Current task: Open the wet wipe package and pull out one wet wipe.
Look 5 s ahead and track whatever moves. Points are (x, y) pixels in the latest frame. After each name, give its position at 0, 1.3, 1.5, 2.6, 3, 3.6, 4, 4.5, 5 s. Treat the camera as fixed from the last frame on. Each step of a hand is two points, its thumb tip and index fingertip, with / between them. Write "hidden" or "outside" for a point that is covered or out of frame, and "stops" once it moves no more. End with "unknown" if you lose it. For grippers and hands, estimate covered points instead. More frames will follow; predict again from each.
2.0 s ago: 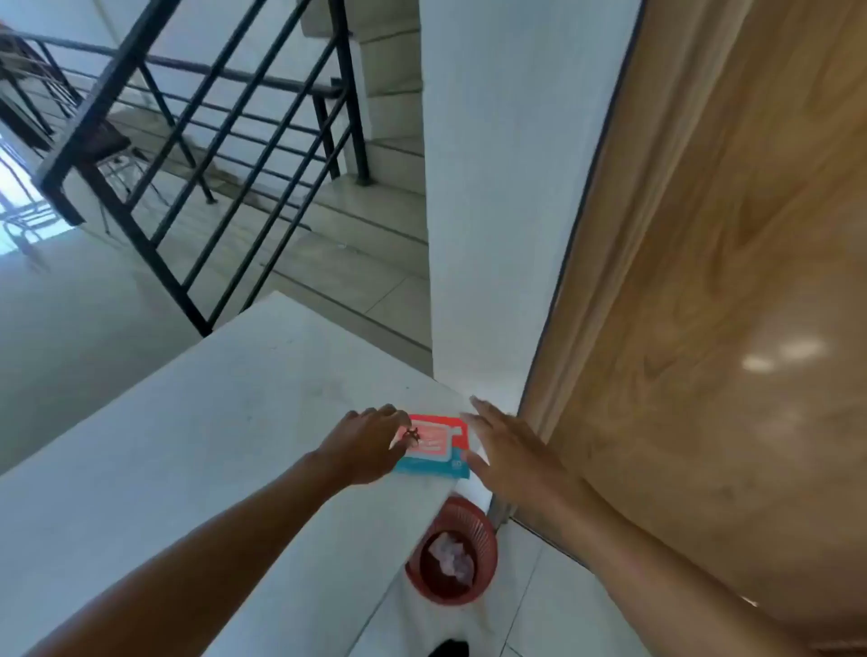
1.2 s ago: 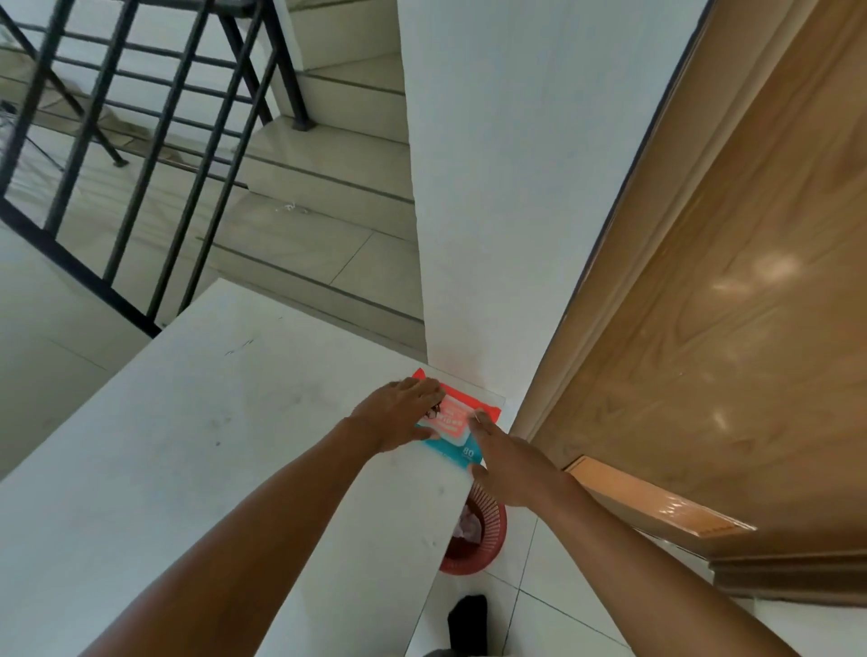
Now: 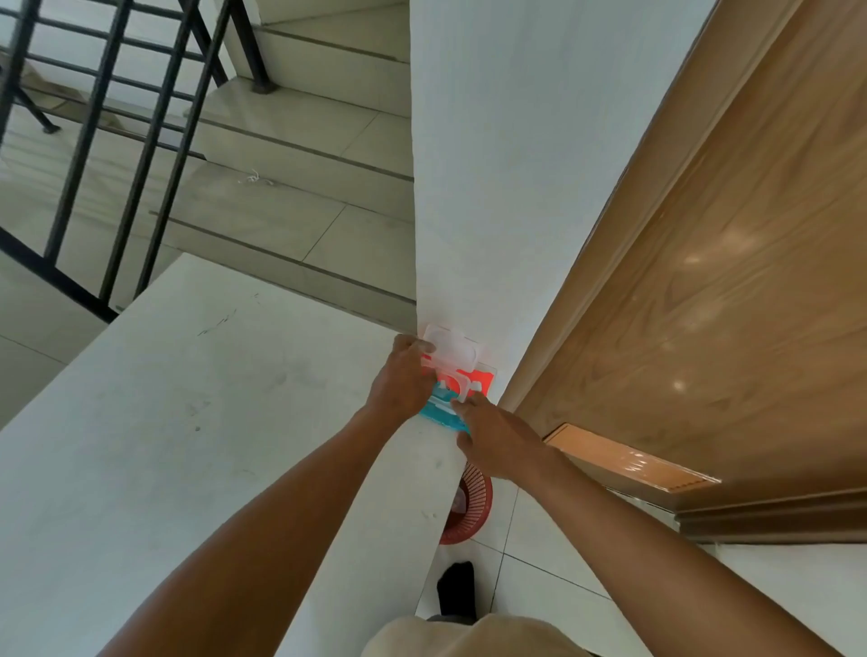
white wet wipe: hidden hidden hidden hidden (430, 373) (434, 373) (480, 357) (486, 372) (491, 387)
left hand: (440, 360)/(431, 345) (447, 390)/(436, 363) (438, 392)/(428, 367) (424, 359)/(419, 360) (408, 358)/(407, 361) (410, 363)/(410, 362) (423, 374)/(423, 368) (437, 406)/(430, 373) (437, 419)/(426, 384)
right hand: (458, 429)/(451, 390) (455, 406)/(453, 381) (454, 408)/(450, 377) (455, 404)/(451, 376) (435, 385)/(436, 367) (444, 369)/(455, 372) (461, 352)/(465, 354) (467, 379)/(459, 372) (462, 422)/(449, 386)

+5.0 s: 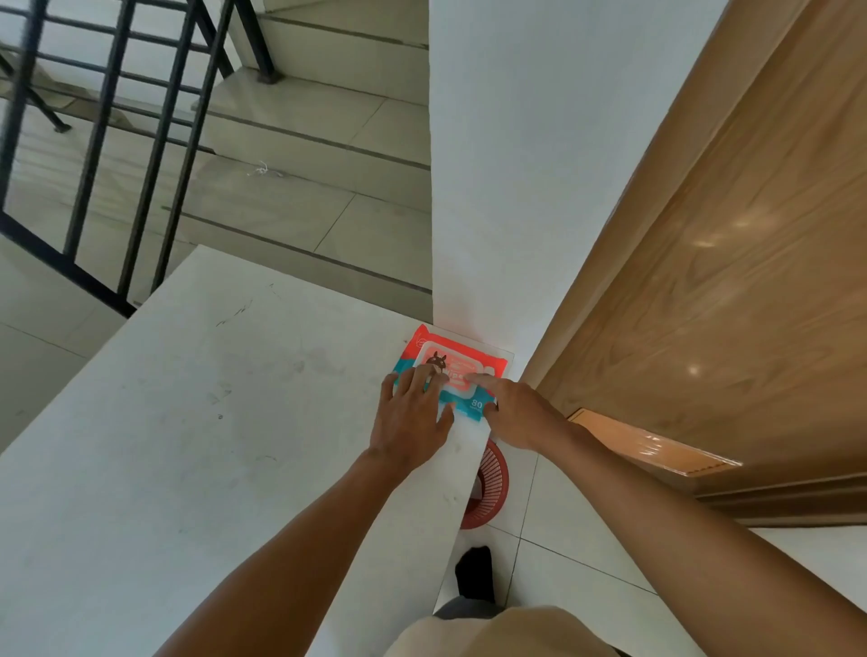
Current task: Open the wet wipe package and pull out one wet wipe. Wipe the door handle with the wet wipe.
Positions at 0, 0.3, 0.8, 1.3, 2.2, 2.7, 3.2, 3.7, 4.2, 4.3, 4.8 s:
white wet wipe: (509, 371) (513, 381) (717, 376) outside outside outside outside outside outside outside outside
left hand: (455, 404)/(444, 370) (500, 369)/(498, 369) (711, 345)/(724, 358) outside outside outside outside outside outside outside outside
right hand: (480, 407)/(466, 372) (507, 358)/(503, 352) (735, 371)/(728, 385) outside outside outside outside outside outside outside outside

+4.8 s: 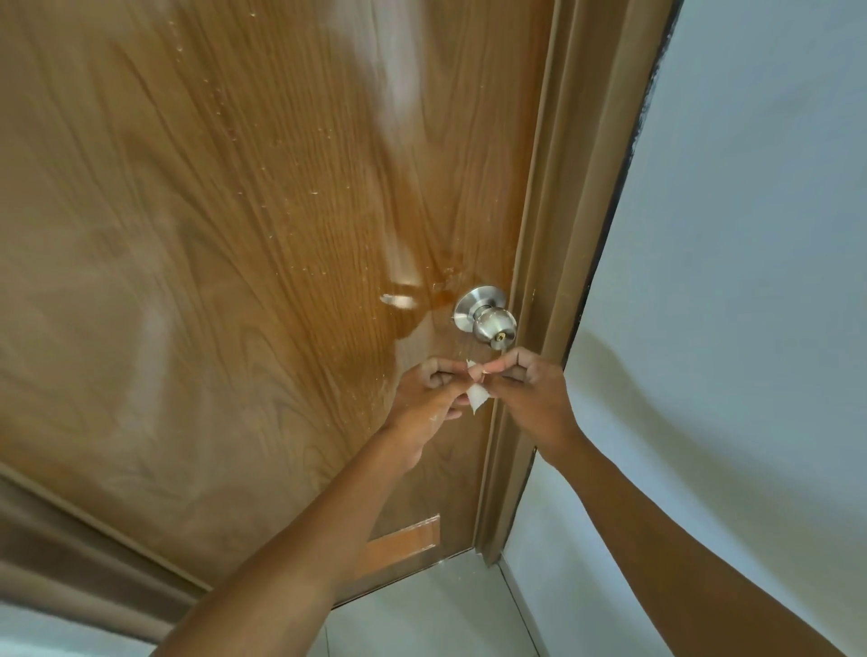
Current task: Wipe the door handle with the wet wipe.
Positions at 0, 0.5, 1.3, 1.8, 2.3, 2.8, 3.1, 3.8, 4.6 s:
white wet wipe: (477, 390) (477, 383) (482, 359) (491, 327) (490, 323) (492, 322) (491, 306) (500, 308) (528, 326)
left hand: (480, 366)/(471, 369) (473, 355)/(479, 366) (477, 352)/(464, 331) (493, 323)/(489, 314) (490, 326)/(483, 313) (481, 321)/(479, 310) (490, 317)/(491, 303) (490, 330)/(489, 303) (500, 327)/(483, 292)
right hand: (475, 373)/(483, 367) (495, 367)/(499, 366) (499, 354)/(499, 347) (506, 329)/(507, 326) (510, 336)/(501, 332) (513, 340)/(505, 329) (515, 337)/(505, 326) (516, 333)/(507, 325) (536, 317)/(539, 298)

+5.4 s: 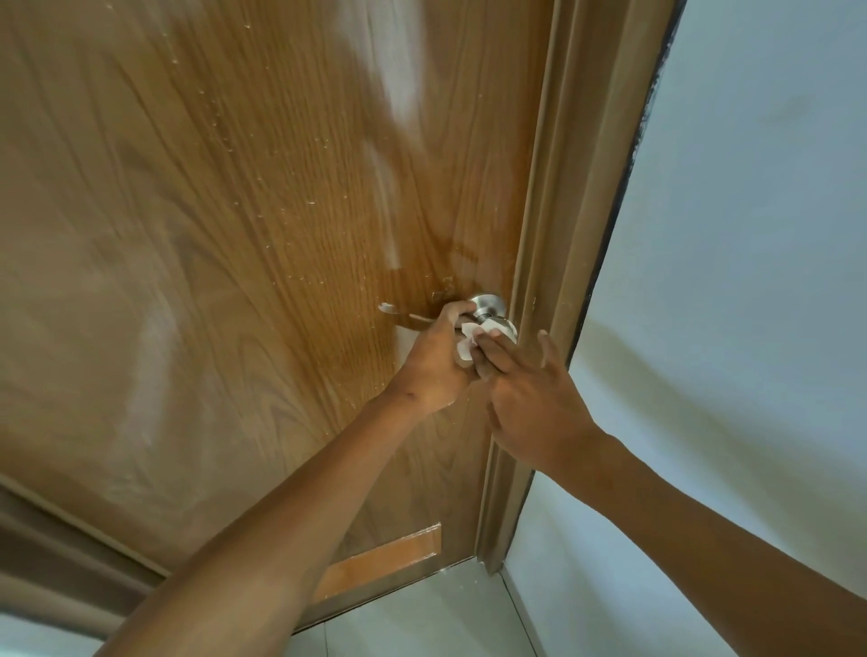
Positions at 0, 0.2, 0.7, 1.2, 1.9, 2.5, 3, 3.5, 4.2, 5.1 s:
white wet wipe: (485, 335) (472, 324) (466, 326) (506, 319) (494, 319) (514, 329) (514, 328) (489, 323) (502, 325) (471, 354)
left hand: (487, 370)/(476, 311) (496, 361)/(480, 307) (488, 353)/(473, 309) (501, 349)/(486, 318) (498, 347)/(488, 330) (497, 346)/(487, 323) (499, 345)/(487, 323) (498, 346)/(488, 330) (495, 346)/(490, 322) (461, 355)/(463, 349)
right hand: (480, 398)/(472, 345) (475, 379)/(464, 321) (475, 367)/(463, 313) (490, 348)/(494, 307) (479, 344)/(486, 308) (496, 345)/(501, 324) (491, 344)/(499, 321) (481, 348)/(488, 309) (497, 352)/(508, 323) (516, 379)/(513, 348)

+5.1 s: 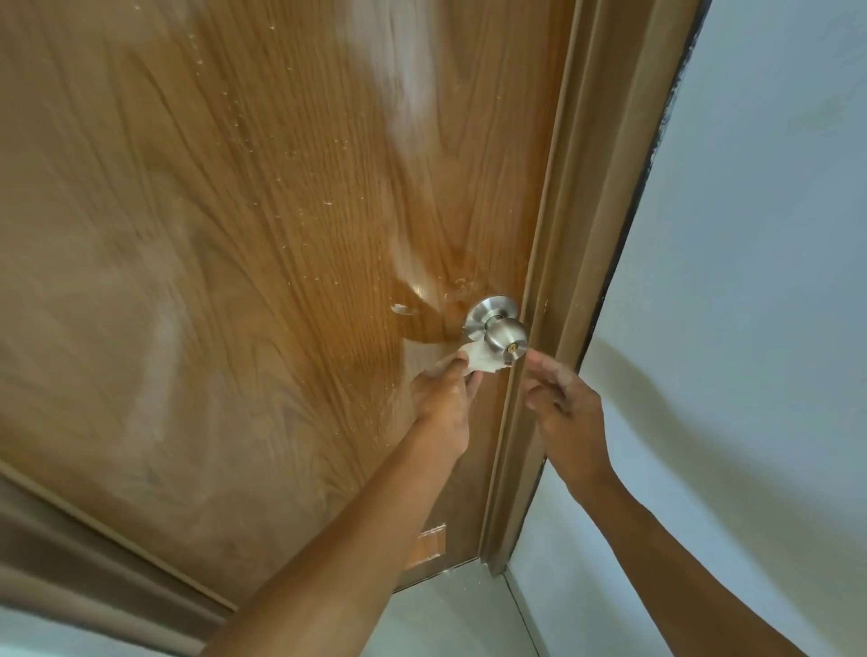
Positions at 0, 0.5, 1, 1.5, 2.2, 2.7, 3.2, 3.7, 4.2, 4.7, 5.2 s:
white wet wipe: (484, 356) (502, 362) (488, 344) (490, 321) (523, 353) (521, 361) (517, 364) (514, 362) (517, 334) (493, 338) (505, 349)
left hand: (473, 357)/(476, 351) (487, 354)/(484, 354) (479, 338)/(491, 328) (514, 344)/(528, 318) (493, 335)/(505, 312) (483, 338)/(503, 313) (479, 336)/(503, 314) (481, 334)/(503, 314) (481, 334)/(491, 293) (499, 333)/(502, 308) (488, 345)/(490, 320)
right hand: (529, 382)/(526, 351) (515, 368)/(521, 326) (515, 365)/(521, 325) (530, 358)/(521, 321) (537, 340)/(517, 333) (566, 344)/(528, 344) (560, 356)/(519, 355) (563, 357)/(521, 352) (533, 330)/(513, 309) (509, 325)/(520, 271) (495, 347)/(497, 295)

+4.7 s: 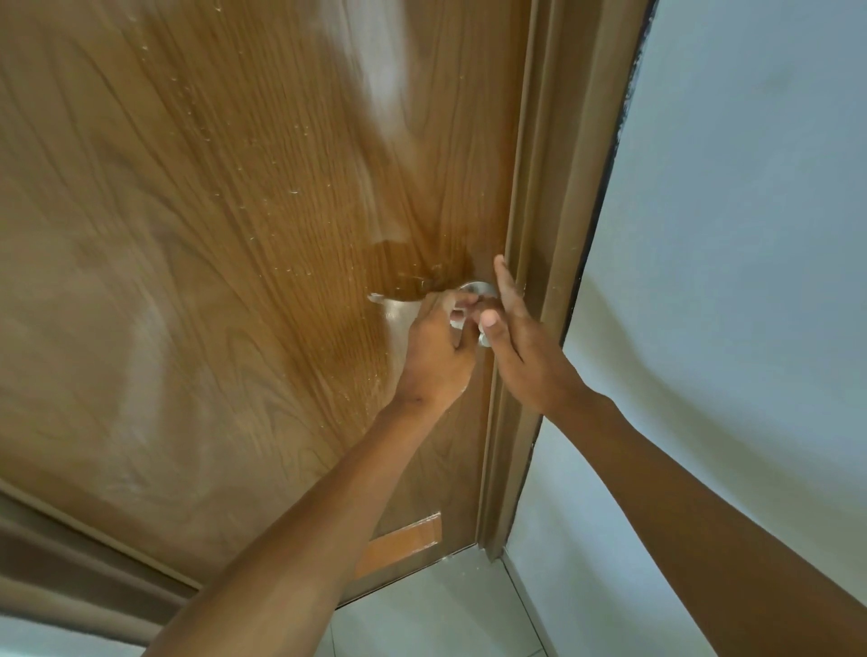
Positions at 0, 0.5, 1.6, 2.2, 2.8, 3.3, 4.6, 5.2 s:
white wet wipe: (470, 324) (484, 334) (497, 345) (490, 320) (479, 314) (478, 320) (482, 308) (478, 310)
left hand: (477, 319)/(479, 293) (468, 332)/(468, 306) (463, 331)/(470, 325) (465, 306)/(458, 298) (447, 317)/(448, 302) (446, 303)/(469, 284) (459, 264)/(467, 251) (461, 274)/(463, 250)
right hand: (484, 310)/(494, 256) (472, 332)/(474, 281) (513, 325)/(523, 341) (496, 317)/(501, 305) (473, 310)/(490, 292) (465, 323)/(489, 294) (471, 307)/(484, 304) (459, 313)/(482, 290)

